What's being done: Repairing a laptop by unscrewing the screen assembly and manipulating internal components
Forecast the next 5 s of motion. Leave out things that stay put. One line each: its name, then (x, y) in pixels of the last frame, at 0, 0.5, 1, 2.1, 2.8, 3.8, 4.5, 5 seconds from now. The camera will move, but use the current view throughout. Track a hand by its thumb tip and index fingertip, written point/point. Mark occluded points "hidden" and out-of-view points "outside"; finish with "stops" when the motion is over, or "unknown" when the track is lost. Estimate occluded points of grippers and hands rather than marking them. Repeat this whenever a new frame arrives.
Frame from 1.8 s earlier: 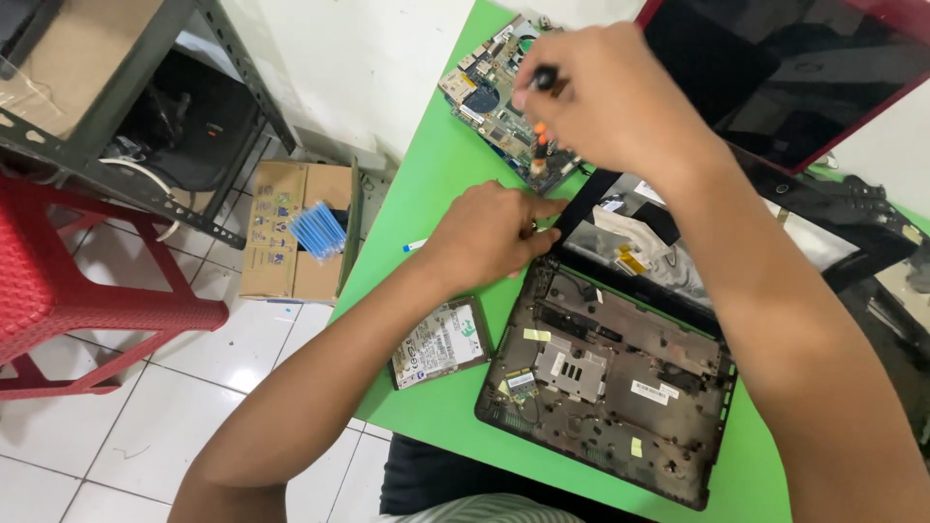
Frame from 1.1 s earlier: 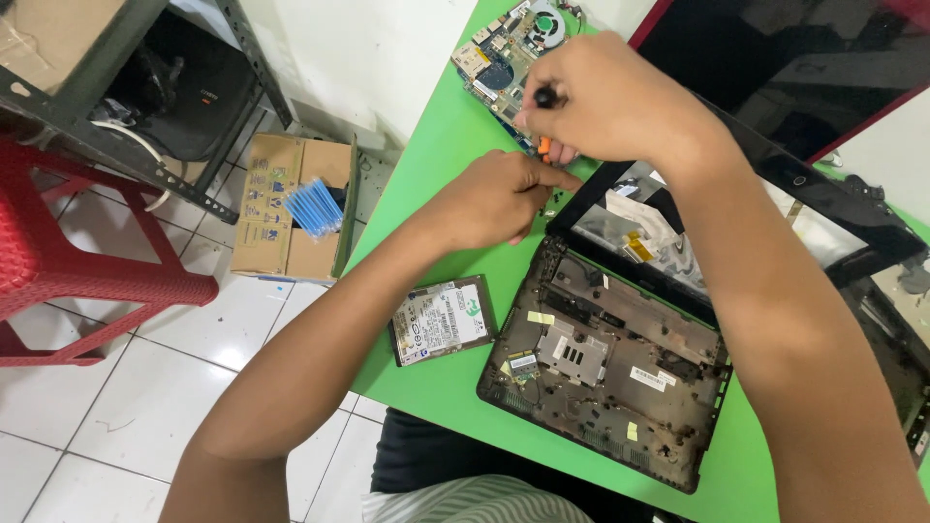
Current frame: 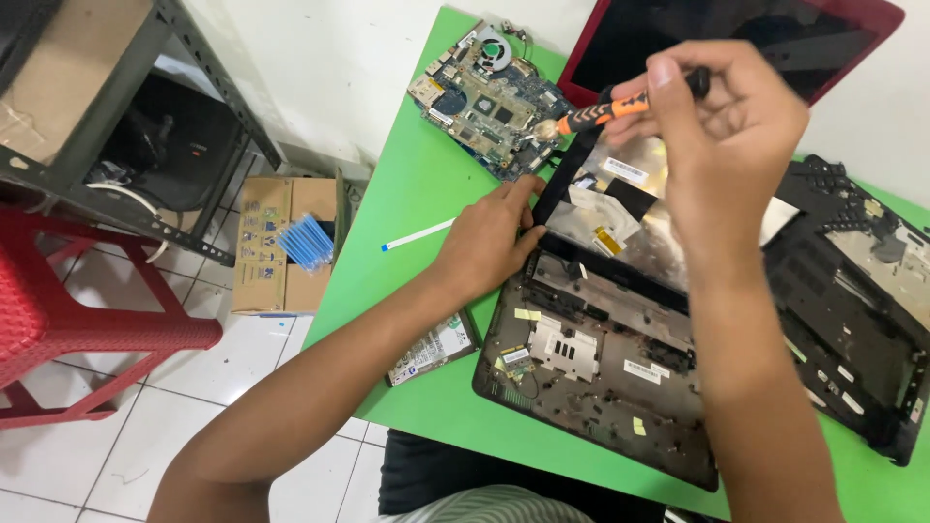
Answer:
orange and black screwdriver: (618, 108) (637, 157) (601, 180) (635, 181) (608, 188) (582, 203) (544, 193) (529, 203)
black laptop screen frame assembly: (661, 208) (845, 267) stops
left hand: (543, 232)/(544, 193) (505, 211)/(512, 146) (532, 202)/(549, 187) (519, 224)/(527, 213) (507, 219)/(522, 204) (503, 182)/(513, 175) (454, 156)/(472, 156) (460, 167)/(476, 161)
right hand: (651, 61)/(647, 65) (709, 146)/(694, 130) (646, 151)/(635, 141) (706, 157)/(692, 144) (654, 162)/(646, 151) (604, 180)/(603, 163) (558, 187)/(553, 174) (547, 191)/(537, 175)

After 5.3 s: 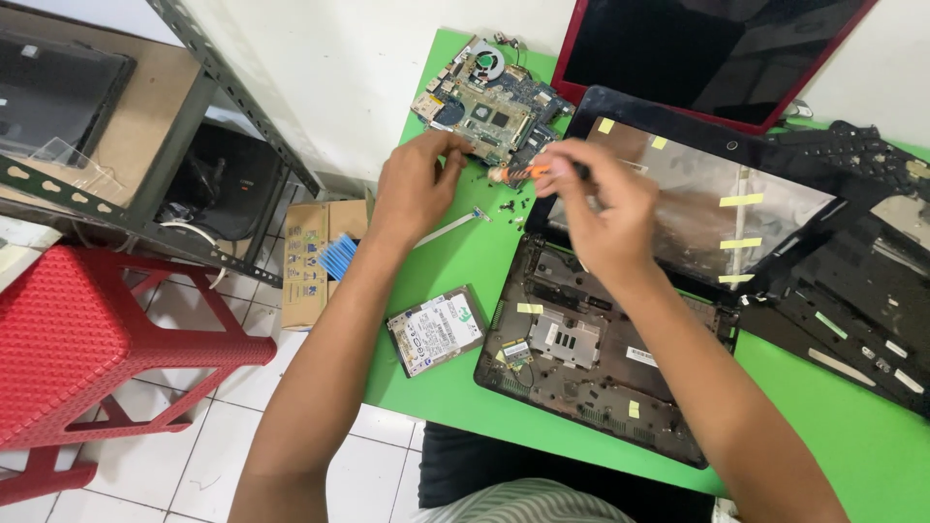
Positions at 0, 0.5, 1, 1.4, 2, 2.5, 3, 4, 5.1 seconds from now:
orange and black screwdriver: (535, 170) (601, 146) (601, 140) (610, 140) (619, 142) (618, 142) (625, 139) (617, 144) (634, 145)
tiny black screw: hidden hidden hidden hidden (523, 157) (525, 163) (522, 156) (526, 166) (563, 174)
left hand: (454, 157)/(469, 151) (518, 182)/(521, 148) (506, 178)/(506, 177) (518, 201)/(506, 200) (513, 164)/(521, 149) (523, 173)/(519, 160) (514, 161)/(516, 157) (522, 172)/(525, 172) (539, 188)/(520, 138)
right hand: (559, 160)/(547, 148) (671, 108)/(647, 106) (670, 105)/(646, 107) (664, 106)/(642, 107) (683, 104)/(659, 100) (685, 106)/(654, 105) (693, 105)/(667, 101) (675, 112)/(655, 106) (675, 112)/(654, 93)

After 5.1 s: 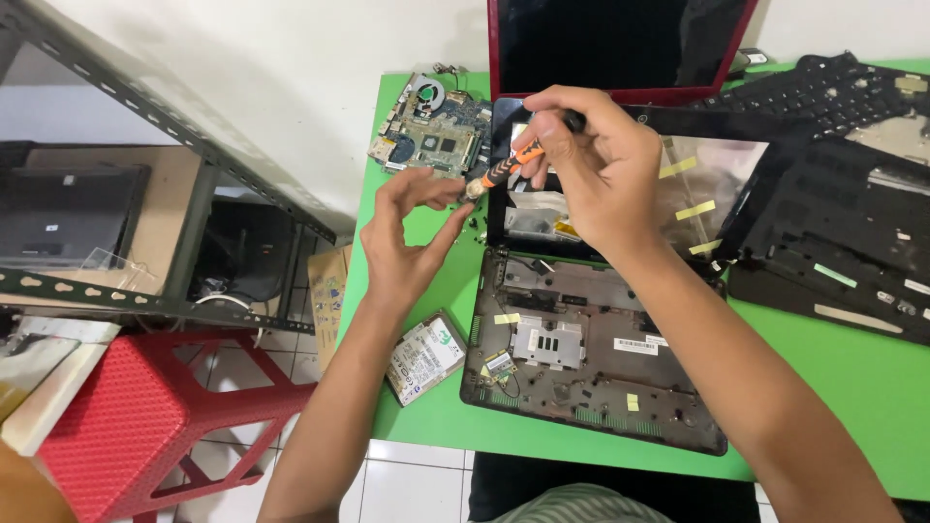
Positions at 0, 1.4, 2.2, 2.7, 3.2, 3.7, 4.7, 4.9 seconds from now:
orange and black screwdriver: (519, 158) (521, 162) (541, 154) (561, 148) (531, 233) (557, 208) (502, 240) (503, 238)
black laptop screen frame assembly: (668, 189) (668, 189) (668, 189) (611, 189) (645, 172) (601, 178) (631, 181) (631, 178)
left hand: (467, 210)/(428, 173) (469, 213)/(468, 215) (483, 218)/(476, 169) (494, 206)/(496, 195) (482, 202)/(495, 206) (528, 246)/(502, 203) (513, 296)/(493, 193) (511, 295)/(492, 195)
right hand: (540, 123)/(526, 107) (539, 118)/(528, 108) (557, 100)/(542, 95) (591, 78)/(567, 80) (535, 199)/(523, 191) (575, 161)/(565, 158) (504, 206)/(495, 203) (507, 206)/(496, 202)

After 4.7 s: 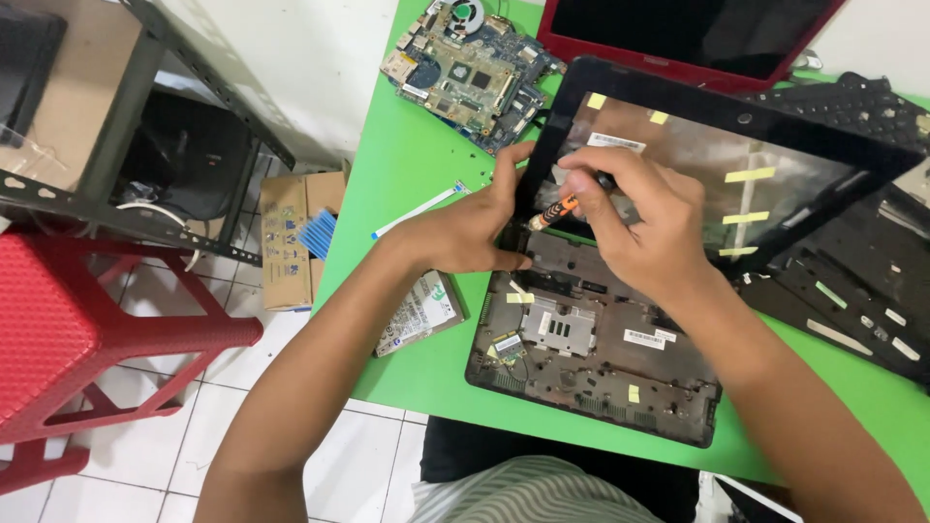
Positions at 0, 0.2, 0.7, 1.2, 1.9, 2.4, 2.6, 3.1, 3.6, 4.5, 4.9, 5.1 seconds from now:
orange and black screwdriver: (562, 208) (562, 206) (569, 201) (612, 204) (609, 202) (613, 201) (615, 204) (617, 201) (613, 209) (624, 205) (605, 221) (597, 221)
left hand: (535, 269)/(537, 148) (533, 268)/(536, 151) (531, 264)/(535, 148) (537, 265)/(541, 144) (532, 216)/(542, 203) (527, 213)/(537, 202) (526, 215)/(533, 204) (527, 212)/(536, 202) (524, 210)/(533, 206) (541, 262)/(530, 152) (515, 265)/(531, 195) (525, 267)/(526, 203)
right hand: (575, 168)/(564, 162) (576, 169)/(563, 161) (594, 163)/(581, 161) (688, 177)/(662, 190) (694, 183)/(661, 177) (692, 187)/(660, 177) (687, 189)/(657, 180) (691, 189)/(660, 179) (667, 199)/(647, 194) (703, 186)/(675, 182) (652, 197)/(635, 191) (648, 201)/(632, 193)

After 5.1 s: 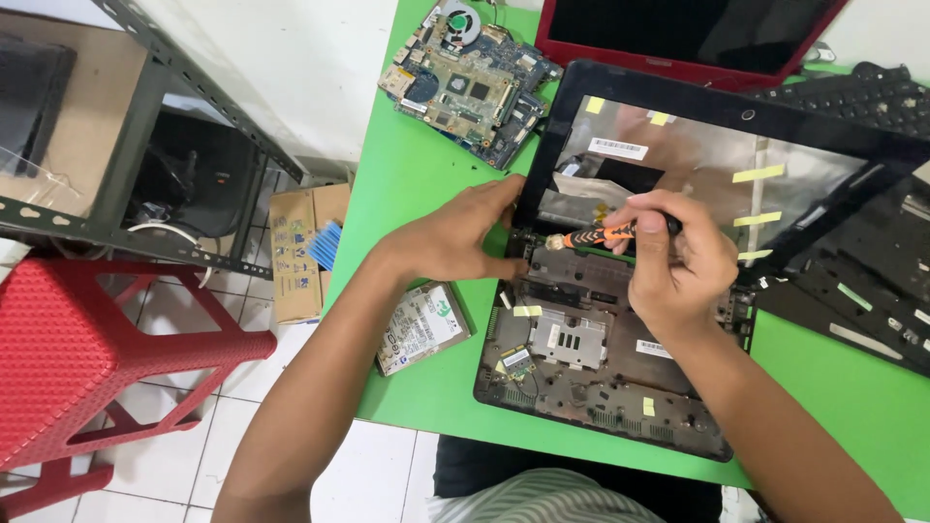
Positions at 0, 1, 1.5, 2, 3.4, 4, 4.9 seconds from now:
orange and black screwdriver: (602, 234) (559, 225) (548, 225) (537, 227) (580, 215) (627, 216) (626, 216)
left hand: (530, 281)/(529, 215) (521, 274)/(529, 210) (518, 275)/(529, 212) (520, 273)/(531, 208) (519, 276)/(527, 206) (528, 255)/(522, 216) (538, 233)/(542, 225)
right hand: (653, 212)/(636, 204) (575, 187)/(566, 176) (562, 186)/(554, 182) (541, 194)/(532, 183) (599, 187)/(593, 171) (708, 190)/(676, 178) (702, 192)/(673, 183)

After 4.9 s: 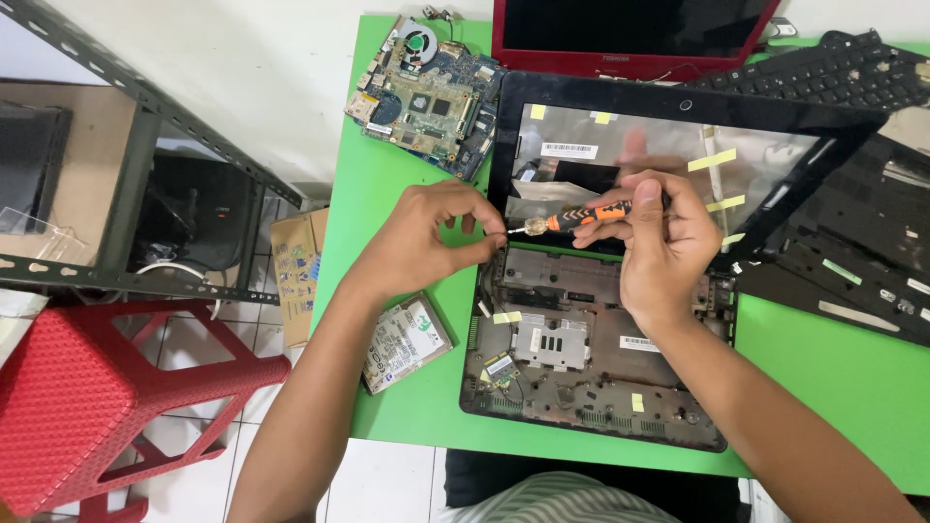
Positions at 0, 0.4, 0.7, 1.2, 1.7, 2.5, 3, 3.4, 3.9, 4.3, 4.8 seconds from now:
orange and black screwdriver: (589, 216) (585, 217) (582, 219) (583, 223) (583, 214) (592, 213) (576, 236) (536, 232) (516, 224) stops
left hand: (502, 242)/(503, 234) (499, 245)/(496, 237) (499, 245)/(498, 239) (498, 240)/(494, 242) (505, 226)/(493, 227) (494, 225)/(483, 174) (492, 221)/(501, 184) (489, 221)/(492, 191) stops
right hand: (657, 186)/(630, 179) (651, 190)/(628, 181) (648, 192)/(623, 185) (632, 201)/(622, 199) (623, 207)/(625, 195) (625, 208)/(627, 190) (600, 228)/(609, 184) (547, 222)/(553, 169) (525, 215)/(524, 167) (519, 213)/(516, 166) (515, 219)/(509, 178)

